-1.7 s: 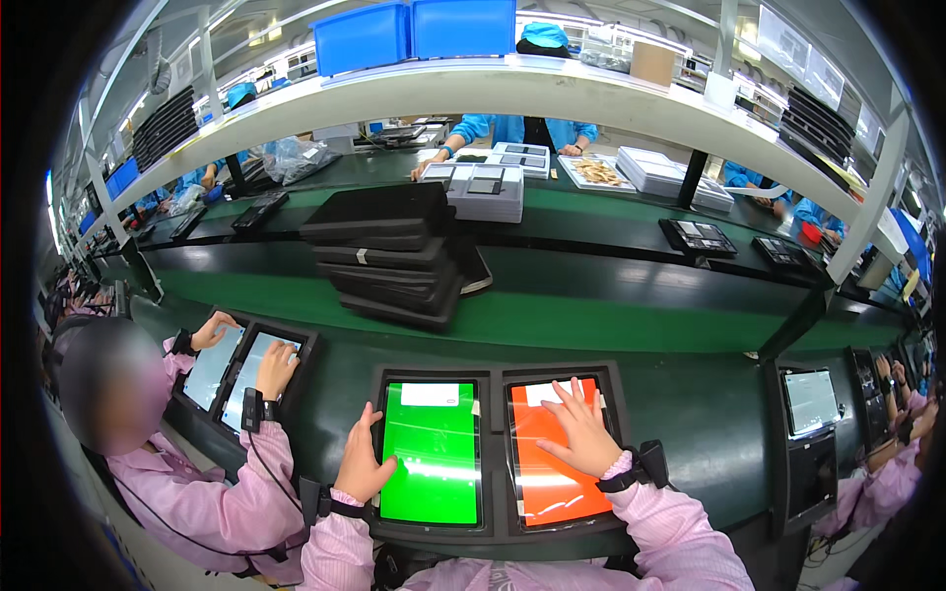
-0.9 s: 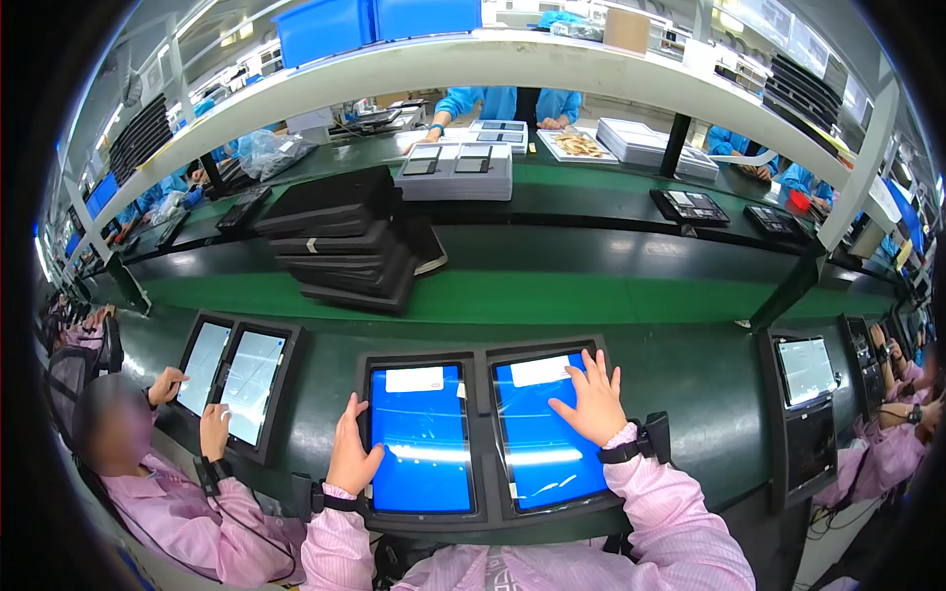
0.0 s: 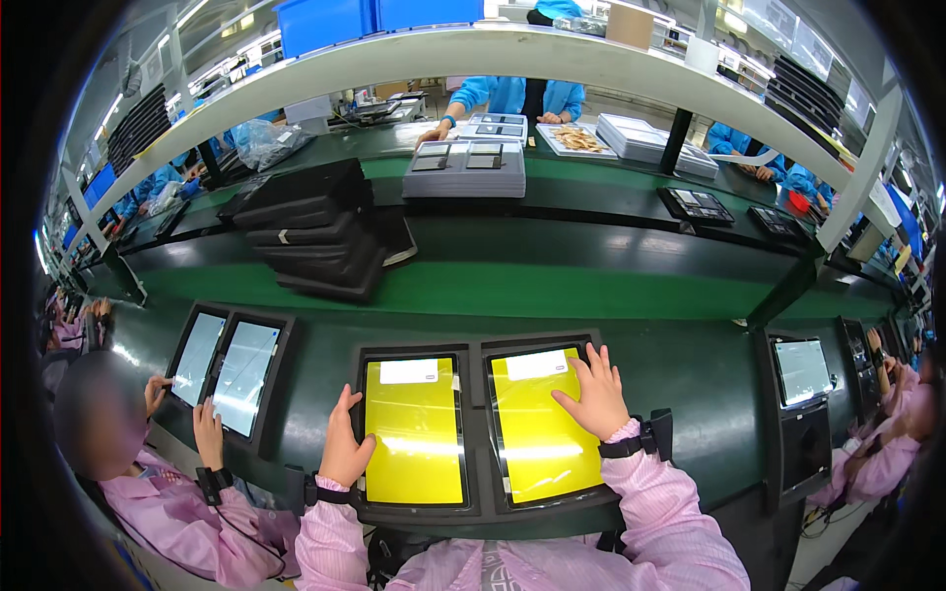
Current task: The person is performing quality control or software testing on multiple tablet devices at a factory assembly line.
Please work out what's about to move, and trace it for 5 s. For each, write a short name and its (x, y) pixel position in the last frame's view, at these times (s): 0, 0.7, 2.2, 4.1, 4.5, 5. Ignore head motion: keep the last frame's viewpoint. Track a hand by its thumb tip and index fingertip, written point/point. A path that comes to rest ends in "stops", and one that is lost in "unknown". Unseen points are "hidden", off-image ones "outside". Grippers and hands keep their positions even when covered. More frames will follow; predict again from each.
black foam tray with two tablets: (477, 426) (477, 426) (477, 426) (351, 398) (277, 391) (229, 383)
left hand: (369, 437)/(344, 386) (425, 404)/(423, 353) (372, 494)/(346, 427) (258, 463)/(257, 460) (247, 463)/(250, 464) (345, 480)/(345, 482)
right hand: (557, 394)/(574, 358) (559, 395)/(571, 360) (524, 471)/(524, 401) (489, 400)/(499, 352) (362, 427)/(378, 375) (356, 441)/(342, 404)

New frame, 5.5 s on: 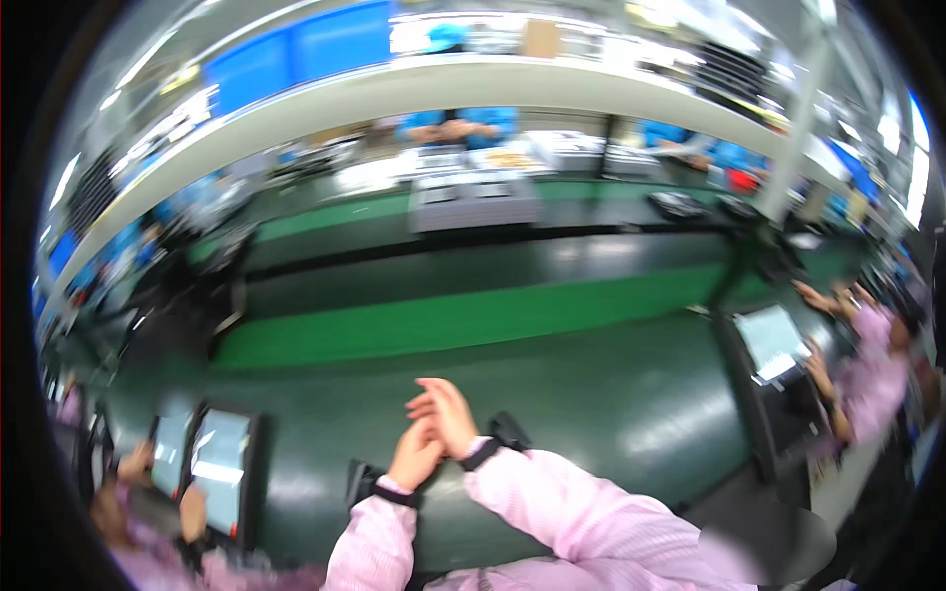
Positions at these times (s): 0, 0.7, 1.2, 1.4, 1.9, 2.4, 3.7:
left hand: (447, 444)/(448, 432) (489, 466)/(477, 445) (495, 458)/(488, 441) (483, 458)/(475, 446) (483, 458)/(474, 442) (485, 462)/(480, 445) (485, 455)/(484, 452)
right hand: (429, 386)/(417, 383) (475, 367)/(443, 375) (479, 368)/(458, 376) (461, 375)/(449, 377) (447, 376)/(439, 378) (448, 377)/(443, 379) (436, 395)/(436, 394)

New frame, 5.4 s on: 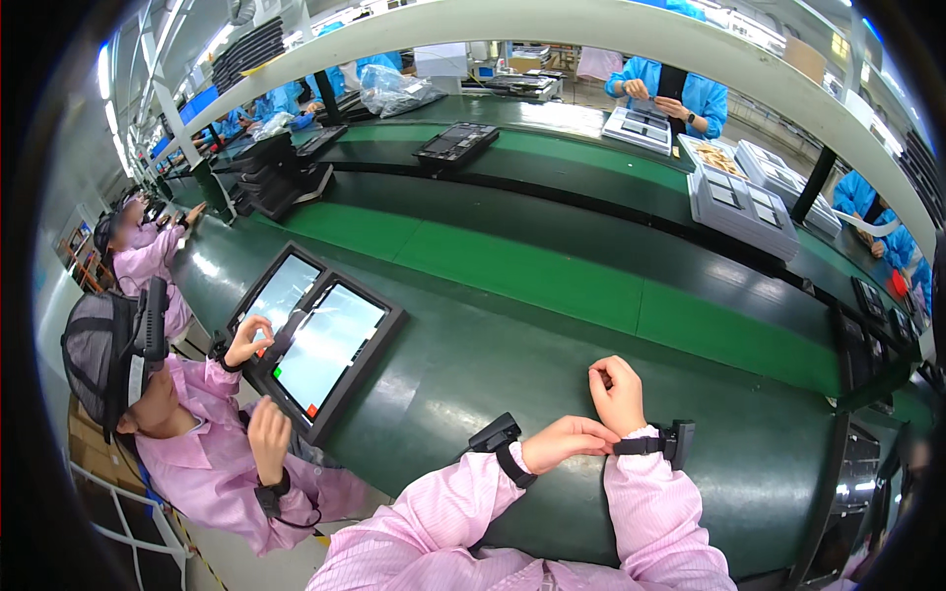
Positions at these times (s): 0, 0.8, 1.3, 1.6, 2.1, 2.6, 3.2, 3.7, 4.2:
left hand: (600, 441)/(617, 439) (608, 455)/(633, 440) (610, 468)/(641, 440) (620, 472)/(648, 426) (610, 470)/(643, 437) (445, 351)/(411, 336) (610, 454)/(624, 423) (624, 465)/(626, 430) (619, 444)/(620, 415)
right hand: (593, 373)/(595, 373) (598, 371)/(600, 371) (597, 373)/(598, 372) (596, 372)/(598, 373) (568, 394)/(572, 395) (571, 384)/(571, 384) (562, 384)/(566, 386) (568, 374)/(569, 378) (558, 362)/(561, 366)

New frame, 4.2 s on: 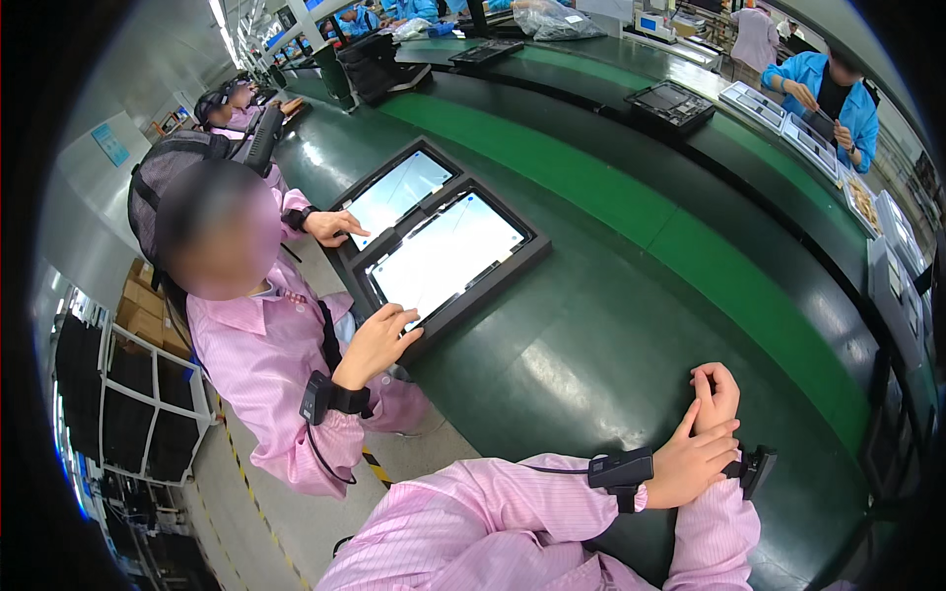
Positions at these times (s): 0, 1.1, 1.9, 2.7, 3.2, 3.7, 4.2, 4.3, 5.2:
black foam tray with tablets: (891, 440) (891, 440) (891, 440) (869, 403) (874, 398) (858, 383) (795, 386) (770, 404) (608, 429)
black tablet: hidden hidden (880, 481) (881, 430) (888, 423) (873, 412) (828, 409) (811, 423) (672, 468)
left hand: (718, 480)/(733, 453) (707, 484)/(728, 460) (682, 505)/(710, 481) (702, 485)/(727, 453) (693, 481)/(717, 449) (702, 478)/(728, 448) (677, 388)/(676, 338) (657, 366)/(648, 316) (604, 380)/(632, 321)
right hand: (698, 371)/(697, 376) (696, 369)/(693, 374) (679, 391)/(677, 394) (822, 410)/(830, 407) (810, 397)/(826, 397) (814, 399)/(830, 397) (672, 448)/(695, 449) (626, 467)/(649, 472) (701, 427)/(741, 423)

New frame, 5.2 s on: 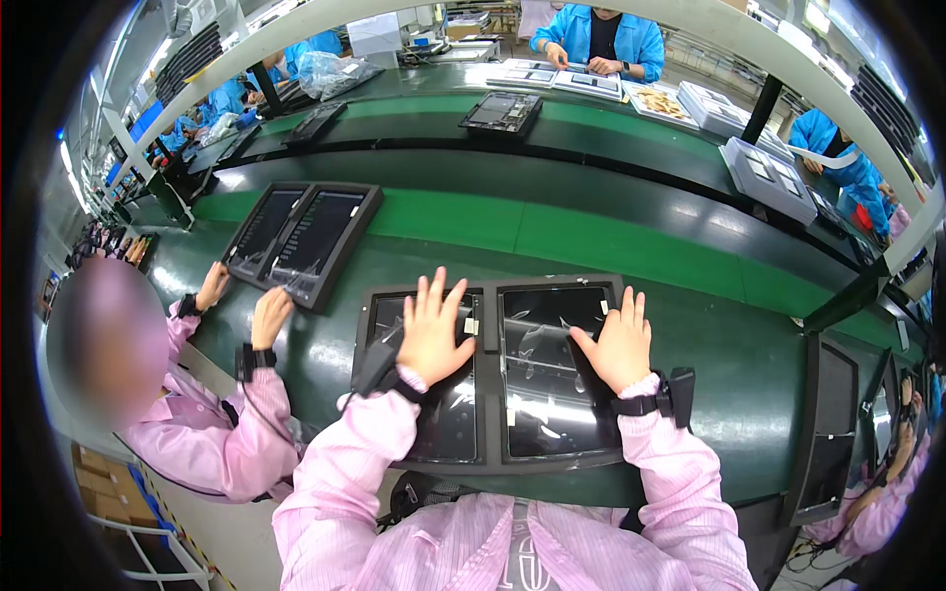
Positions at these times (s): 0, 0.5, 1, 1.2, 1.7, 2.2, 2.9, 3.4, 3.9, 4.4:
black foam tray with tablets: (489, 375) (492, 375) (488, 367) (488, 367) (488, 367) (488, 367) (488, 367) (459, 365) (441, 342) (439, 345)
black tablet: (559, 371) (560, 371) (554, 369) (559, 367) (607, 357) (566, 317) (547, 365) (521, 366) (519, 346) (518, 351)
left hand: (466, 341)/(458, 280) (471, 307)/(456, 262) (471, 303)/(456, 259) (471, 300)/(457, 257) (470, 300)/(457, 255) (459, 289)/(438, 243) (379, 273)/(373, 277) (325, 263)/(319, 270) (264, 262)/(261, 257) (279, 313)/(254, 272)
right hand: (575, 334)/(612, 312) (576, 314)/(607, 294) (521, 430)/(499, 376) (541, 426)/(509, 380) (577, 422)/(588, 377) (609, 269)/(626, 219) (572, 322)/(595, 294) (595, 330)/(605, 314) (656, 307)/(663, 300) (649, 328)/(659, 312)

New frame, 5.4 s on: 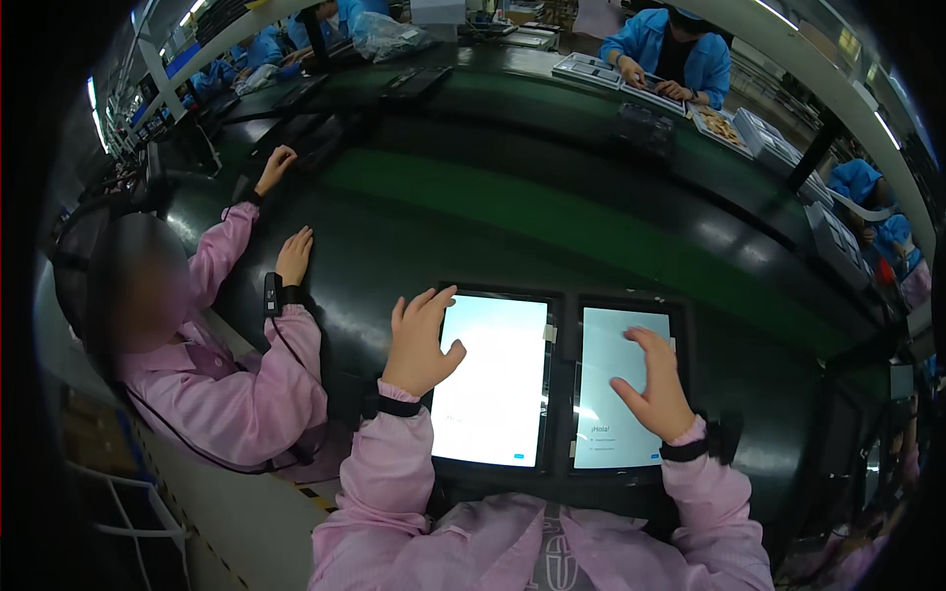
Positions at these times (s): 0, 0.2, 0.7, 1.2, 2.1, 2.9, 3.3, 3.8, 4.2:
left hand: (455, 339)/(448, 288) (455, 339)/(454, 282) (497, 373)/(513, 305) (431, 447)/(455, 388) (434, 378)/(425, 323) (438, 359)/(426, 310) (432, 365)/(420, 320) (441, 404)/(424, 356) (452, 405)/(425, 369)
right hand: (622, 375)/(640, 330) (586, 370)/(605, 318) (645, 388)/(687, 337) (596, 475)/(626, 415) (665, 387)/(682, 355) (642, 385)/(675, 348) (639, 386)/(673, 342) (648, 390)/(678, 346) (654, 386)/(681, 344)

